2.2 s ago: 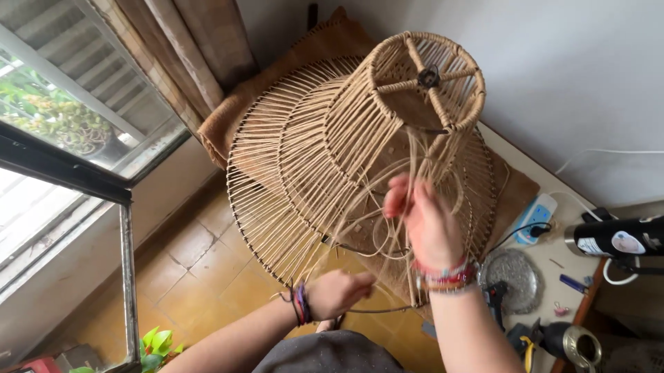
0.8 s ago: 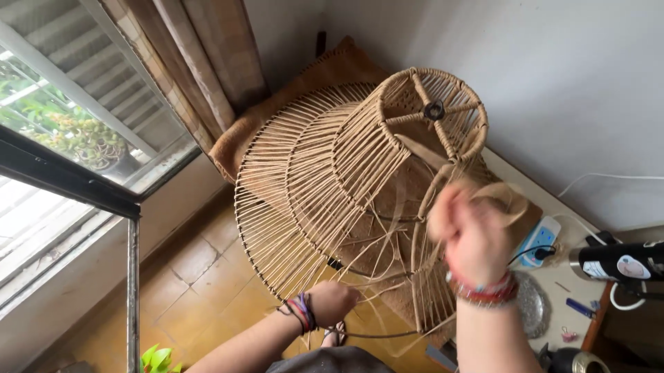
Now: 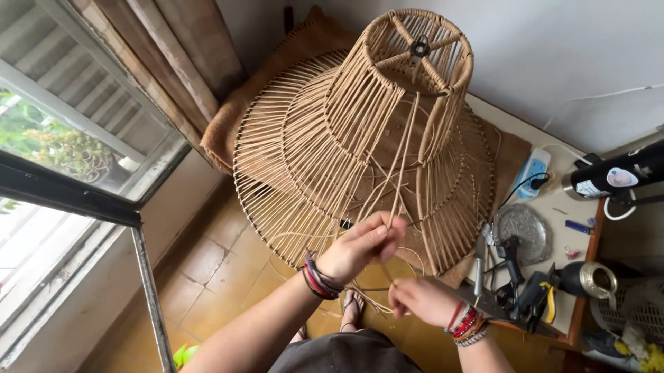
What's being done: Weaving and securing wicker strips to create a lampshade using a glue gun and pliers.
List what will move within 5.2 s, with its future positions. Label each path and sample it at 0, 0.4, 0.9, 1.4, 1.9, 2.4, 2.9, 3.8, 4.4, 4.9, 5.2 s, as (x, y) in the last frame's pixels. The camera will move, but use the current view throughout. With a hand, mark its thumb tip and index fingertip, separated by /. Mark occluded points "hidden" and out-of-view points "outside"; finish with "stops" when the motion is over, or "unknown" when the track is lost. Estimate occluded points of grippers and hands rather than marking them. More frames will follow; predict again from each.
long loose wicker strip: (390, 228) (402, 297) (372, 307) (374, 282) (409, 281) (404, 252) (412, 221) (376, 215) (418, 248) (391, 250) (420, 261)
left hand: (388, 238)/(406, 239) (371, 314)/(374, 319) (366, 318)/(385, 313) (368, 304)/(385, 297) (389, 318)/(385, 321) (391, 293)/(395, 294) (399, 273)/(406, 272) (369, 185)/(374, 184) (400, 301)/(389, 303) (391, 260)/(414, 263) (371, 317)/(367, 314)
right hand: (389, 281)/(391, 294) (427, 317)/(412, 342) (385, 348)/(380, 350) (385, 339)/(381, 346) (411, 313)/(404, 275) (435, 283)/(421, 255) (411, 221)/(399, 226) (384, 225)/(374, 228) (441, 250)/(414, 241) (400, 309)/(390, 308) (432, 267)/(412, 261)

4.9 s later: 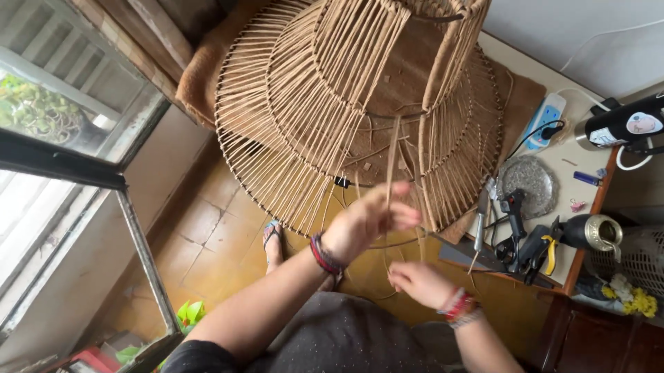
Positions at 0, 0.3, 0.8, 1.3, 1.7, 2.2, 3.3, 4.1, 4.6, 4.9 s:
long loose wicker strip: (388, 212) (419, 223) (405, 228) (376, 213) (385, 209) (397, 224) (412, 225) (412, 223) (405, 221) (382, 220)
left hand: (388, 223)/(413, 226) (367, 278)/(363, 275) (377, 260)/(381, 249) (357, 221)/(358, 221) (392, 204)/(406, 201) (352, 167)/(366, 180) (359, 262)/(356, 262) (384, 270)/(388, 262) (359, 289)/(370, 288) (388, 214)/(404, 207)
right hand: (397, 272)/(386, 271) (432, 231)/(412, 224) (412, 229)/(397, 234) (415, 201)/(384, 197) (398, 218)/(387, 227) (434, 228)/(410, 238) (423, 226)/(401, 229) (427, 226)/(402, 236) (417, 224)/(397, 235) (385, 271)/(386, 290)

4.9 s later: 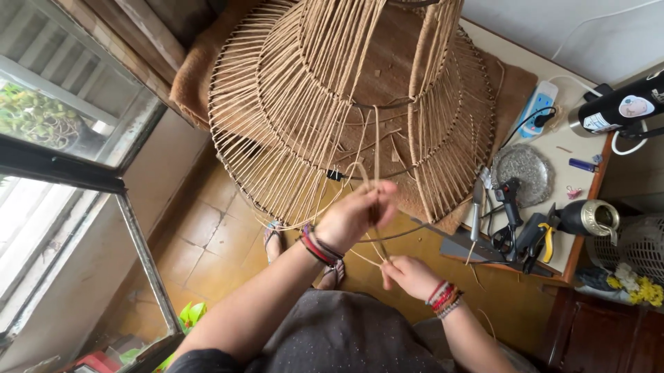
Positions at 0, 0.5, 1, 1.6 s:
long loose wicker strip: (376, 212) (394, 186) (377, 192) (397, 185)
left hand: (379, 205)/(396, 197) (391, 230)/(392, 249) (377, 163)/(400, 164) (399, 244)/(397, 262)
right hand: (381, 264)/(383, 282) (408, 142)/(398, 151) (383, 250)/(382, 260) (401, 145)/(389, 150)

